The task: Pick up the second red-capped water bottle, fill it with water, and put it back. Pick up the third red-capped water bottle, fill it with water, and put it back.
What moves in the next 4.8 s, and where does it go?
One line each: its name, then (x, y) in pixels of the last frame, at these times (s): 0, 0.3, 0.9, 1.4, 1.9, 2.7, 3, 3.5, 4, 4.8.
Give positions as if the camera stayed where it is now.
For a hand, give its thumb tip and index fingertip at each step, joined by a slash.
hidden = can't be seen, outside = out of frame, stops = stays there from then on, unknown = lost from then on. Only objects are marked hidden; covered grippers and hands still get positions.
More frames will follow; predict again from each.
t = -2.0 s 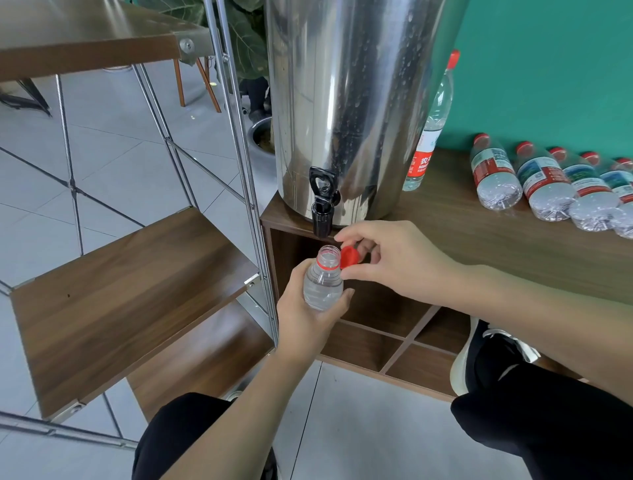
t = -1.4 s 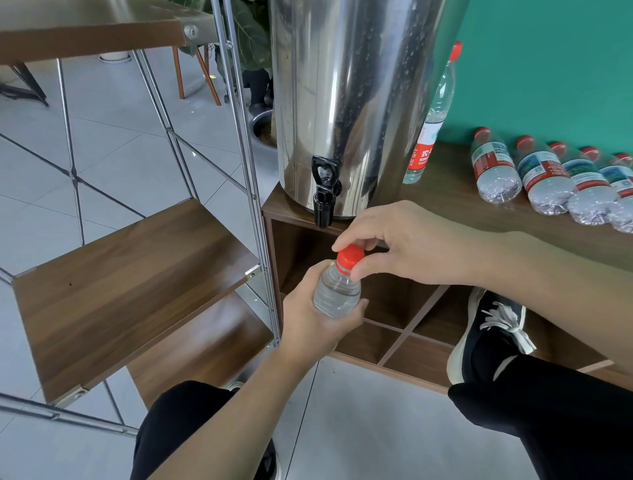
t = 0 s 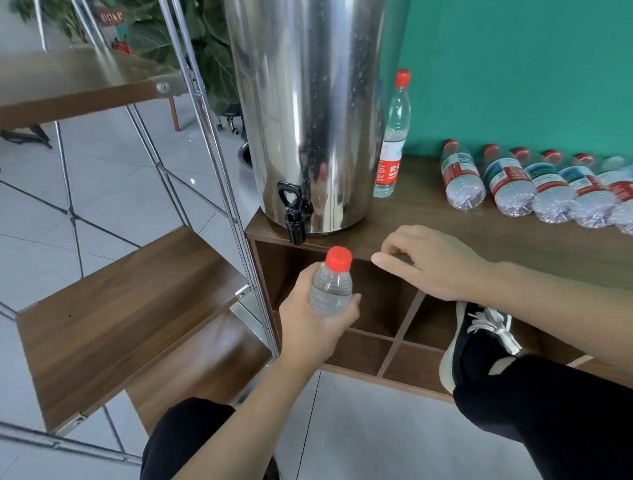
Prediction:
red-labeled clear water bottle: (329, 293) (354, 242) (428, 179) (437, 179) (428, 166) (408, 148) stops
red bottle cap: (338, 259) (356, 184) (441, 112) (457, 108) (448, 99) (426, 83) (431, 79) stops
red-labeled clear water bottle: (461, 175) (461, 175) (461, 175) (461, 175) (461, 175) (461, 175) (461, 175) (467, 164) (460, 196) (372, 268)
red bottle cap: (450, 144) (450, 144) (450, 144) (450, 144) (450, 144) (450, 144) (450, 144) (459, 137) (478, 161) (414, 224)
left hand: (358, 297)/(333, 267) (395, 233)/(356, 201) (478, 158)/(443, 135) (407, 235)/(386, 225) (388, 249)/(378, 251) (381, 247)/(373, 249) (397, 238)/(390, 229) (497, 185)/(483, 161) (474, 225)/(462, 198) (392, 285)/(365, 241)
right hand: (376, 255)/(388, 261) (430, 267)/(426, 247) (464, 267)/(455, 255) (454, 242)/(459, 218) (406, 219)/(422, 195) (398, 206)/(406, 190) (444, 243)/(444, 233) (522, 250)/(518, 246) (523, 246)/(523, 244) (382, 234)/(384, 238)

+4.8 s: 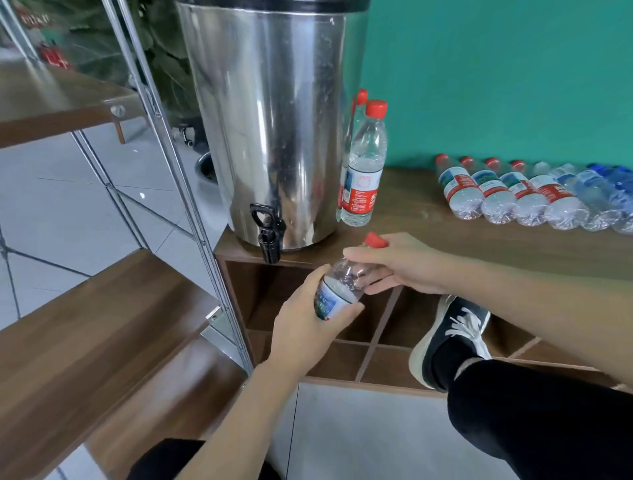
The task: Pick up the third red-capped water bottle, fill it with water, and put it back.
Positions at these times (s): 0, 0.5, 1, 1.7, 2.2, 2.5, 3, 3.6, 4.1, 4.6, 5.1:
red-labeled clear water bottle: (339, 287) (315, 306) (283, 326) (294, 329) (285, 327) (280, 327) (266, 307) (265, 304) (268, 301) (270, 300) (273, 298)
red bottle cap: (375, 241) (344, 272) (309, 281) (331, 264) (338, 258) stops
black dispenser tap lever: (264, 217) (264, 217) (264, 217) (264, 217) (264, 217) (264, 217) (262, 215) (257, 245) (261, 250) stops
left hand: (359, 303)/(330, 263) (338, 315)/(311, 276) (309, 337)/(287, 298) (319, 333)/(299, 303) (307, 316)/(275, 302) (304, 316)/(269, 302) (294, 299)/(256, 283) (292, 293)/(258, 271) (297, 293)/(264, 272) stops
right hand: (345, 256)/(348, 258) (327, 256)/(351, 270) (304, 284)/(302, 282) (334, 276)/(321, 264) (335, 273)/(341, 249) (322, 251)/(327, 225) (260, 213)/(260, 206) (258, 256)/(255, 246) (325, 249)/(329, 238) (330, 262)/(335, 250) (328, 257)/(336, 247)

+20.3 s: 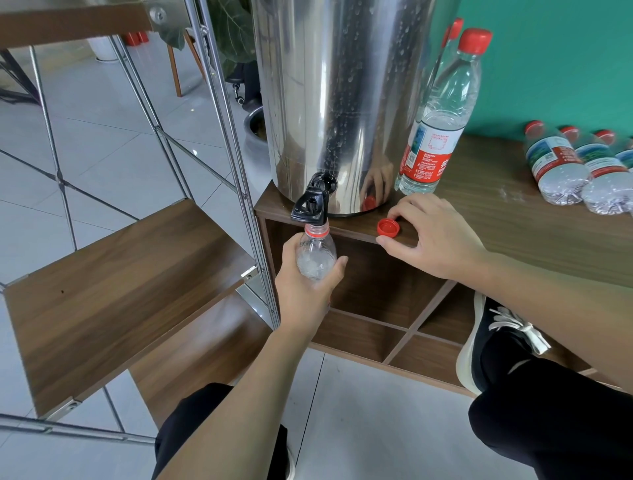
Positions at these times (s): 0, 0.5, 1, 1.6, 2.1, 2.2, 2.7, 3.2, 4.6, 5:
right hand: (382, 237)/(391, 221) (382, 236)/(390, 221) (381, 236)/(390, 221) (379, 239)/(389, 222) (381, 236)/(391, 212) (382, 231)/(393, 206) (331, 217)/(339, 188) (308, 222)/(311, 203) (307, 218)/(311, 198) (309, 217)/(313, 196)

